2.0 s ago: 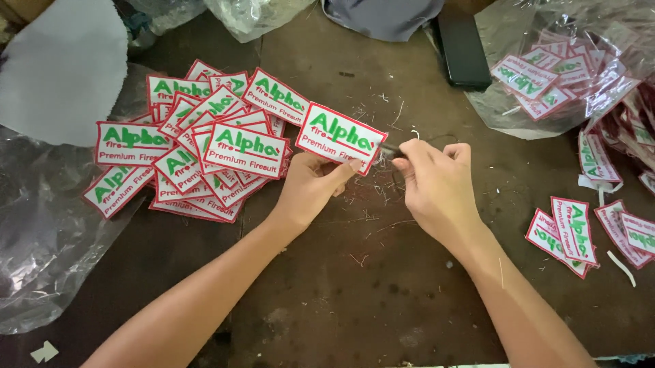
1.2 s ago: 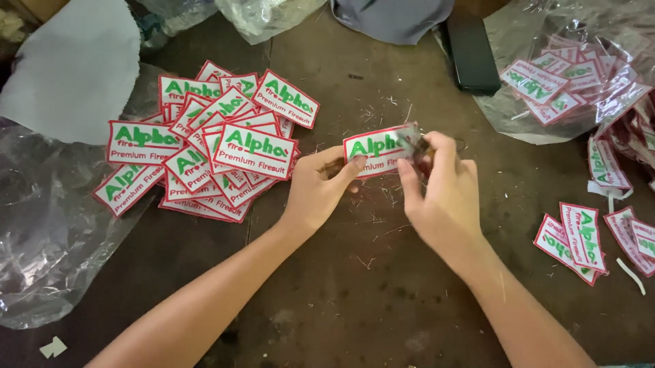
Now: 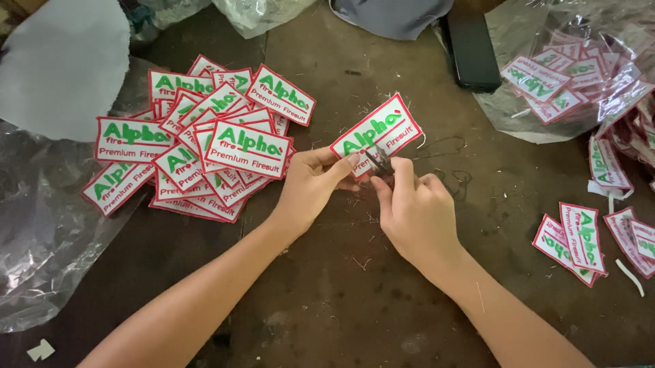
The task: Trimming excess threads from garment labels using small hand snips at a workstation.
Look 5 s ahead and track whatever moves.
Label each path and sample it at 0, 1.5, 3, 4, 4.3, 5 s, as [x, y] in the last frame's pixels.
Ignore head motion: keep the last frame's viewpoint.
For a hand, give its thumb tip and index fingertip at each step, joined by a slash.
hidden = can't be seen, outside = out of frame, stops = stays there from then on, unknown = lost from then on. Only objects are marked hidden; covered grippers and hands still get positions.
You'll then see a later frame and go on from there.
red-bordered white Alpha label: [377, 136] [380, 140] [378, 140] [384, 149] stops

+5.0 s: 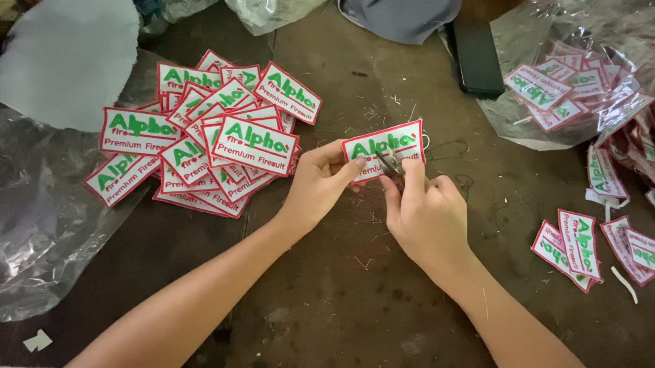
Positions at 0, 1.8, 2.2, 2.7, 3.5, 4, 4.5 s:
small metal thread snips: [393, 168] [410, 123] [405, 125] [415, 118] [420, 144] [452, 136] [431, 153]
red-bordered white Alpha label: [384, 150] [264, 132] stops
red-bordered white Alpha label: [578, 243] [578, 243] [578, 243] [634, 225] [370, 151] [348, 134] [356, 139]
left hand: [366, 162]/[368, 145] [364, 171]/[365, 138] [565, 218]/[567, 199] [608, 214]/[591, 199] [355, 170]/[347, 163] [334, 154]/[329, 147] [340, 155]/[332, 148]
right hand: [384, 180]/[404, 170] [407, 133]/[423, 124] [402, 133]/[421, 120] [408, 137]/[425, 128] [386, 155]/[397, 141] [423, 134]/[413, 142] [398, 149]/[394, 157]

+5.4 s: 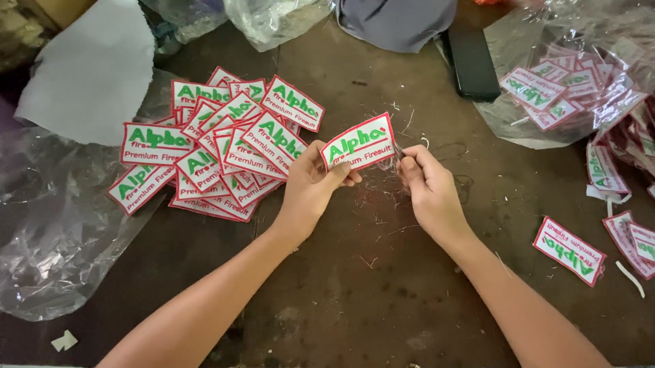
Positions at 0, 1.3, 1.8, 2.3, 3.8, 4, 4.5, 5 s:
small metal thread snips: [402, 156] hidden hidden [426, 157] [385, 168] [388, 169] [383, 173] [386, 175]
red-bordered white Alpha label: [357, 143] [374, 159] [374, 158] [366, 151] [390, 171] [387, 169] [390, 152] [392, 159]
left hand: [348, 164]/[344, 158] [362, 178]/[357, 169] [362, 176]/[358, 166] [356, 169]/[351, 156] [362, 179]/[368, 167] [363, 175]/[368, 164] [356, 172]/[365, 165] [364, 179]/[369, 175]
right hand: [407, 156]/[395, 171] [420, 153]/[400, 166] [423, 153]/[401, 172] [399, 161]/[412, 152] [387, 175]/[394, 169] [391, 174]/[401, 168] [379, 186]/[398, 174] [379, 187]/[394, 177]

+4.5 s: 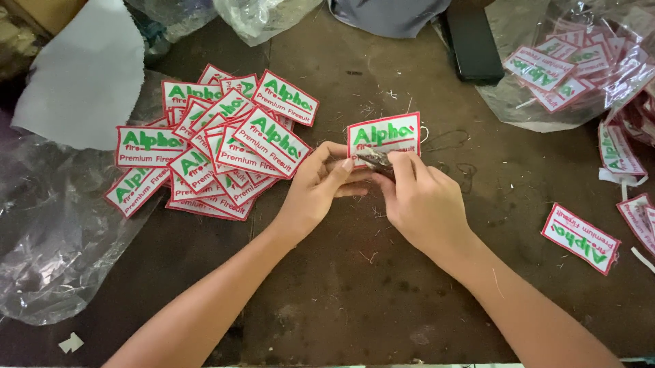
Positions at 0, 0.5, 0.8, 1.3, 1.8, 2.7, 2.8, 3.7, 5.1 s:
small metal thread snips: [379, 163] [382, 164] [387, 159] [378, 165] [388, 155] [383, 170] [382, 166] [374, 164] [437, 145]
red-bordered white Alpha label: [384, 140] [386, 147] [388, 146] [380, 142] [380, 136] [350, 137] [354, 140] [355, 137] [340, 139]
left hand: [350, 162]/[360, 155] [358, 169]/[364, 165] [359, 167]/[366, 160] [357, 165]/[359, 158] [350, 160]/[353, 153] [346, 159]/[335, 141] [352, 163]/[341, 142] [357, 164]/[347, 143] [348, 160]/[349, 159]
right hand: [375, 175]/[394, 163] [375, 177]/[391, 166] [388, 172]/[394, 165] [380, 177]/[388, 164] [388, 166]/[391, 164] [376, 177]/[390, 178] [373, 175]/[388, 173] [373, 177]/[387, 171] [417, 145]/[402, 155]

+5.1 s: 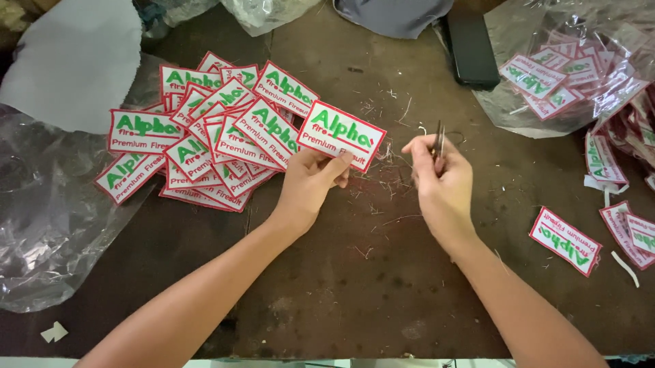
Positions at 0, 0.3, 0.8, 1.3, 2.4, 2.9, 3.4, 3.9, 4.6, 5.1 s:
small metal thread snips: [438, 146] [394, 154] [390, 155] [391, 155] [380, 159] [388, 152] [386, 152] [385, 153] [385, 156] [381, 158]
right hand: [419, 145]/[403, 155] [389, 164]/[400, 155] [385, 166]/[397, 156] [389, 162]/[397, 160] [382, 169]/[390, 161] [387, 163]/[400, 151] [382, 164]/[397, 148] [380, 165]/[395, 149] [384, 170]/[396, 160] [384, 168]/[392, 165]

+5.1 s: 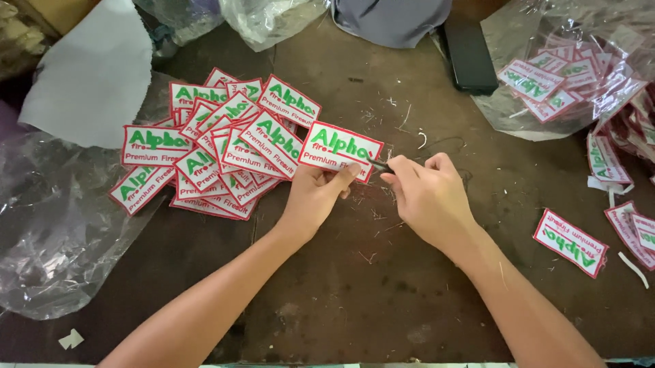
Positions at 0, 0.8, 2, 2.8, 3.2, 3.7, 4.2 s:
small metal thread snips: [383, 167] [391, 160] [387, 165] [386, 161] [382, 167] [395, 157] [381, 167]
red-bordered white Alpha label: [341, 151] [336, 152] [337, 155] [355, 166] [360, 177] [366, 168] [367, 168]
left hand: [354, 172]/[348, 162] [352, 169]/[344, 157] [355, 170]/[344, 157] [349, 170]/[354, 173] [371, 193]/[369, 177] [362, 173]/[361, 160] [357, 169]/[362, 155]
right hand: [386, 177]/[394, 173] [387, 171]/[402, 159] [382, 173]/[396, 163] [382, 174]/[400, 165] [374, 181]/[395, 170] [391, 166]/[400, 163] [378, 178]/[392, 172]

